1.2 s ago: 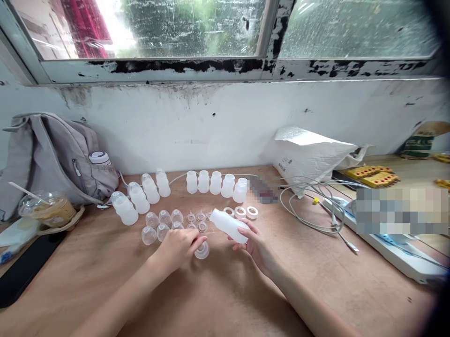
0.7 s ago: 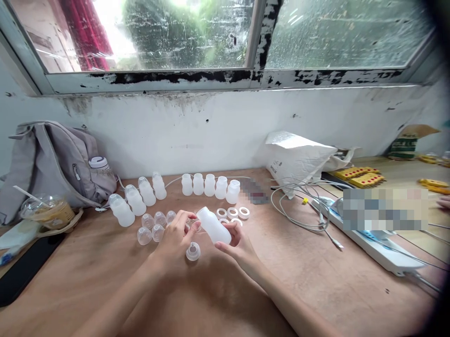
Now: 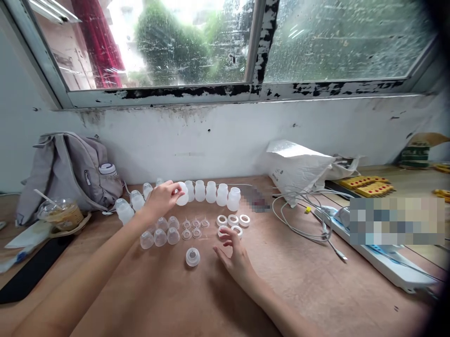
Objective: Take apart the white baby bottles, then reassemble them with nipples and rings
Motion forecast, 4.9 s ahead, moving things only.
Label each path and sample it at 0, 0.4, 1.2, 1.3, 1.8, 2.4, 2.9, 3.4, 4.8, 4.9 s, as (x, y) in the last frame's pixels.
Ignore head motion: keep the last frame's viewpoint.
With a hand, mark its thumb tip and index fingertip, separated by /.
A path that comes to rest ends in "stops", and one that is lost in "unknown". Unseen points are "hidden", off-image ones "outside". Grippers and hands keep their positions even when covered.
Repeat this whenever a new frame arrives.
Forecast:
white screw ring: (193, 258) (193, 258) (193, 258) (193, 258) (193, 255) (207, 254) (205, 259) (204, 262) (211, 248) (211, 248)
clear silicone nipple: (193, 255) (193, 255) (193, 255) (193, 255) (191, 252) (203, 253) (200, 257) (199, 260) (198, 256) (198, 256)
left hand: (183, 191)/(181, 193) (176, 187)/(173, 184) (180, 188)/(178, 186) (181, 185)/(178, 184) (198, 250)/(194, 252) (201, 257)/(202, 250) (200, 260)/(202, 254) (198, 263)/(200, 258) (200, 260)/(201, 252) (199, 259)/(202, 250)
right hand: (218, 245)/(220, 232) (222, 243)/(218, 242) (223, 243)/(218, 243) (222, 244)/(218, 244) (217, 252)/(212, 249) (208, 261)/(203, 248) (205, 267)/(203, 251) (203, 270)/(202, 255) (210, 254)/(209, 241) (209, 255)/(209, 241)

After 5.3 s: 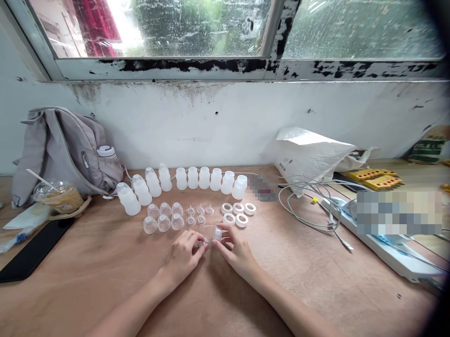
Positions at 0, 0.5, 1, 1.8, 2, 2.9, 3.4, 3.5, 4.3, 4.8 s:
white baby bottle: (165, 180) (165, 180) (165, 180) (165, 180) (165, 180) (172, 174) (221, 238) (218, 241) (225, 254) (226, 267)
white screw ring: (218, 234) (234, 220) (258, 211) (254, 221) stops
clear silicone nipple: (202, 244) (212, 221) stops
clear dome bottle cap: (163, 168) (163, 168) (163, 168) (163, 168) (163, 168) (161, 164) (189, 239) (187, 243) (189, 262) (190, 274)
white screw ring: (164, 173) (164, 173) (164, 173) (164, 173) (164, 173) (183, 209) (198, 239) (197, 243) (200, 259) (199, 272)
clear silicone nipple: hidden hidden hidden hidden hidden hidden (191, 239) (189, 244) (191, 264) (215, 251)
left hand: (204, 245)/(205, 245) (212, 219)/(213, 218) (211, 217)/(213, 216) (203, 201)/(206, 197) (190, 189)/(193, 184) (170, 168)/(166, 160) (194, 239)/(192, 231) (199, 247)/(195, 231) (206, 274)/(198, 259) unknown
right hand: (216, 241)/(216, 228) (231, 225)/(235, 213) (252, 213)/(259, 203) (253, 223)/(254, 215) (253, 222)/(254, 213) (252, 215)/(250, 208) (222, 236)/(220, 230) (220, 237)/(220, 233) (225, 245)/(226, 244) (226, 256)/(228, 256)

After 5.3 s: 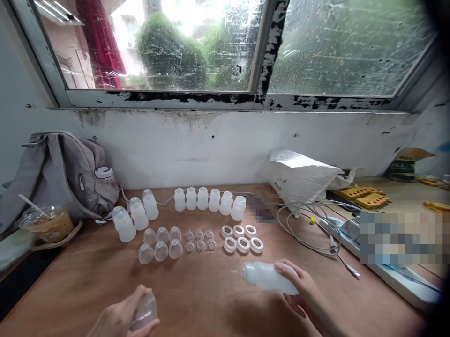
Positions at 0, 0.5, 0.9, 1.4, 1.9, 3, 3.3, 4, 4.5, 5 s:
white baby bottle: (273, 278) (260, 271) (248, 264) (231, 245) (230, 258) (229, 246) (226, 245) (225, 236) (212, 238) (169, 201)
clear dome bottle cap: (159, 295) (137, 279) (141, 274) stops
white screw ring: (248, 273) (239, 264) (228, 257) (213, 244) hidden (208, 239) (199, 239) (209, 270) stops
clear silicone nipple: (238, 271) (231, 259) (220, 255) hidden hidden (200, 238) (195, 238) (208, 266) stops
right hand: (269, 264)/(268, 275) (263, 258)/(262, 272) (252, 250)/(248, 259) (234, 232)/(232, 239) (232, 253)/(233, 252) (236, 238)/(229, 239) (237, 238)/(228, 237) (229, 246)/(229, 233) (220, 261)/(224, 237) (212, 280)/(210, 260)

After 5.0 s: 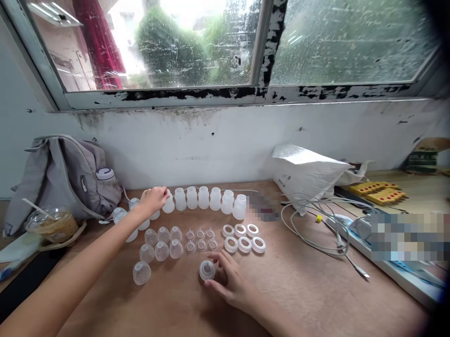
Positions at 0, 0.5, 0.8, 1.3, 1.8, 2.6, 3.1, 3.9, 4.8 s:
white screw ring: (207, 271) (206, 272) (205, 272) (206, 273) (208, 273) (182, 286) (172, 258) (182, 266) (232, 262)
clear silicone nipple: (207, 268) (206, 269) (207, 268) (207, 269) (210, 270) (209, 259) (192, 260) hidden (191, 261)
left hand: (169, 194)/(166, 196) (167, 196)/(166, 196) (168, 196)/(166, 196) (169, 196)/(167, 197) (199, 250)/(200, 241) (185, 288)/(183, 283) (179, 258)/(171, 250) (188, 271)/(180, 254) (188, 274)/(192, 265)
right hand: (211, 280)/(209, 261) (209, 277)/(205, 266) (209, 275)/(204, 266) (209, 274)/(205, 267) (214, 270)/(214, 277) (206, 259)/(209, 262) (193, 263)/(190, 256) (195, 281)/(187, 267) (237, 268)/(234, 267)

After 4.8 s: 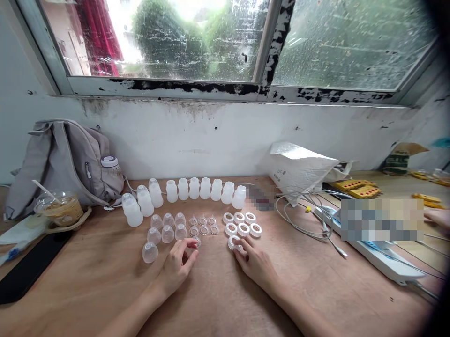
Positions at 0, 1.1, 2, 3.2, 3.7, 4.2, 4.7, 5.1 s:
white baby bottle: (156, 195) hidden (221, 252) (241, 238) (239, 240) (238, 240) stops
clear dome bottle cap: (153, 183) hidden (191, 252) (181, 256) (193, 270) (176, 255) (168, 248) (168, 247)
white screw ring: (155, 188) hidden (200, 253) (223, 234) (220, 236) (219, 237) stops
clear silicone nipple: hidden hidden (193, 252) (215, 234) (212, 236) stops
right hand: (238, 249)/(235, 248) (241, 244)/(239, 240) (222, 236)/(221, 244) (249, 227)/(245, 232) (244, 228)/(240, 233) (242, 228)/(238, 233) stops

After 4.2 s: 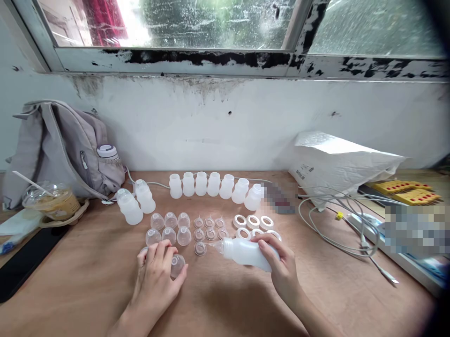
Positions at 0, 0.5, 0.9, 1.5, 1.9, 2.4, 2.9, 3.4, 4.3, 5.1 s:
white baby bottle: (252, 254) (250, 255) (250, 256) (249, 257) (243, 261) (238, 264) (244, 259) (239, 258) (232, 256) (242, 245)
clear dome bottle cap: (176, 266) (167, 257) (167, 256) (168, 255) (168, 255) (168, 255) (168, 255) (168, 255) hidden hidden
white screw ring: (228, 248) (227, 248) (225, 250) (225, 251) (218, 257) hidden hidden hidden (209, 251) (217, 239)
clear silicone nipple: (219, 246) (218, 247) (216, 248) (215, 249) (208, 256) hidden hidden hidden hidden (207, 238)
left hand: (180, 263)/(178, 254) (168, 252)/(174, 236) (178, 251)/(170, 230) (136, 228)/(144, 224) (183, 269)/(190, 261) (208, 265)/(216, 257) (217, 264)/(220, 256) (212, 265)/(215, 261) (201, 255)/(210, 244) (201, 239)/(210, 234)
right hand: (259, 242)/(253, 246) (258, 242)/(252, 247) (256, 243)/(250, 248) (255, 243)/(251, 249) (249, 247)/(245, 254) (244, 250)/(241, 256) (253, 242)/(252, 254) (249, 268)/(244, 247) (248, 275)/(246, 254) (256, 233)/(240, 240)

